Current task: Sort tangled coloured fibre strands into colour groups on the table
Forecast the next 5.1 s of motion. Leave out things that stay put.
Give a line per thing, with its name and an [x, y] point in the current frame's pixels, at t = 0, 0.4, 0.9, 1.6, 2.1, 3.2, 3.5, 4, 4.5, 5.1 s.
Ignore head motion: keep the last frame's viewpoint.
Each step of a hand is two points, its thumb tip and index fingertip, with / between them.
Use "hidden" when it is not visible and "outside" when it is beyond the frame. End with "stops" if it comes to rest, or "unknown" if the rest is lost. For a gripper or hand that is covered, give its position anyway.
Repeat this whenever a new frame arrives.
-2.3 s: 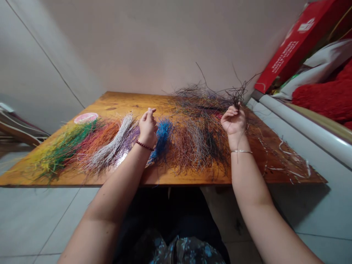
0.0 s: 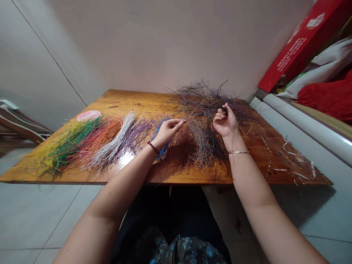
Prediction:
bunch of dark fibre strands: [222, 108] [221, 107] [225, 107] [232, 103] [238, 98] [244, 97] [248, 97] [247, 98] [243, 99] [237, 100]
left hand: [185, 123]/[186, 123] [188, 126]/[187, 127] [183, 121]/[184, 125] [158, 108]/[163, 112] [145, 107]/[151, 110] [168, 112]/[169, 113] [182, 120]/[180, 122] [196, 141]/[196, 142] [193, 140]/[198, 138] [197, 143]/[200, 143]
right hand: [225, 102]/[226, 108] [225, 102]/[225, 109] [228, 102]/[229, 108] [236, 102]/[238, 107] [239, 103]/[241, 110] [244, 105]/[246, 111] [246, 105]/[248, 108] [245, 105]/[248, 108] [243, 104]/[245, 108] [239, 103]/[240, 109]

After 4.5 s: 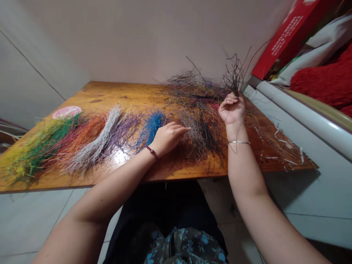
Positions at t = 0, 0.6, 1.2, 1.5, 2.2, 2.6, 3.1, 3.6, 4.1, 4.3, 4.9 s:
bunch of dark fibre strands: [236, 87] [230, 89] [230, 88] [231, 87] [230, 88] [229, 88] [227, 89] [220, 93] [209, 99] [208, 99] [219, 94]
left hand: [185, 134]/[190, 131] [189, 137]/[192, 137] [194, 152]/[200, 142] [195, 156]/[201, 145] [195, 156]/[200, 143] [196, 152]/[198, 146] [195, 145]/[199, 139] [193, 137]/[196, 134] [196, 148]/[207, 139] [196, 150]/[207, 138] [190, 140]/[191, 138]
right hand: [236, 93]/[238, 97] [232, 91]/[233, 98] [233, 91]/[233, 98] [233, 91]/[234, 98] [232, 90]/[234, 98] [232, 91]/[234, 97] [230, 90]/[232, 97] [224, 88]/[225, 96] [214, 88]/[213, 96] [214, 89]/[211, 95] [224, 88]/[224, 94]

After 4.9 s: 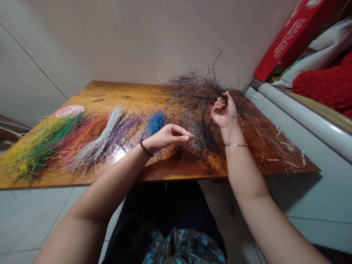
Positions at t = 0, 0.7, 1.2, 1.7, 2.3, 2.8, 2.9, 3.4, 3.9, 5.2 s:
bunch of dark fibre strands: [221, 95] [230, 90] [226, 92] [223, 95] [221, 95] [214, 99] [214, 99] [220, 96] [226, 93] [231, 90]
left hand: [192, 141]/[192, 139] [172, 126]/[172, 126] [178, 124]/[176, 125] [182, 130]/[179, 132] [180, 128]/[179, 122] [183, 120]/[188, 127] [185, 124]/[188, 129] [181, 120]/[180, 124] [157, 104]/[160, 107] [175, 123]/[171, 126]
right hand: [227, 89]/[226, 95] [233, 90]/[235, 97] [229, 91]/[231, 98] [226, 90]/[227, 98] [225, 90]/[225, 97] [219, 91]/[218, 98] [218, 90]/[217, 99] [224, 89]/[224, 98] [230, 90]/[232, 97] [234, 93]/[236, 98]

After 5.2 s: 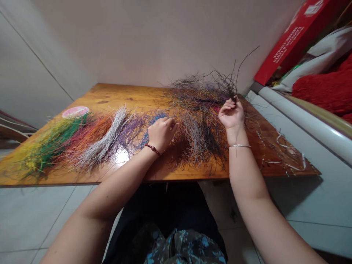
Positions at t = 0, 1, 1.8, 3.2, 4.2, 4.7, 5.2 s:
left hand: [177, 124]/[173, 127] [190, 141]/[199, 130] [168, 123]/[167, 123] [180, 120]/[185, 122] [189, 134]/[186, 131] [190, 138]/[187, 135] [193, 148]/[191, 146]

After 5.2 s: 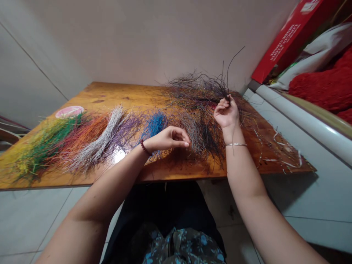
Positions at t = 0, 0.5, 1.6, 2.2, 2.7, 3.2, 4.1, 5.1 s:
left hand: [191, 147]/[189, 146] [182, 127]/[183, 127] [194, 143]/[194, 142] [194, 143]/[195, 142] [194, 148]/[196, 147] [192, 148]/[194, 147] [186, 135]/[191, 132] [197, 151]/[204, 144]

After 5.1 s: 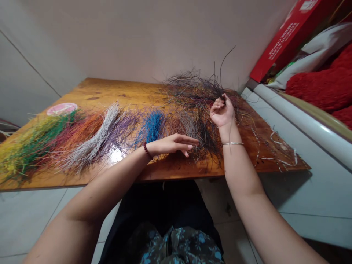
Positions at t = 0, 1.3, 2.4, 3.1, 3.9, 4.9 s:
bunch of dark fibre strands: [221, 94] [214, 99] [220, 96] [221, 95] [218, 97] [213, 98]
left hand: [195, 150]/[202, 143] [170, 108]/[170, 105] [116, 99]/[127, 101] [154, 104]/[157, 109] [178, 124]/[176, 134] [167, 106]/[175, 113]
right hand: [223, 92]/[225, 98] [217, 93]/[218, 100] [223, 93]/[225, 100] [223, 92]/[226, 99] [221, 92]/[223, 99] [217, 92]/[217, 98]

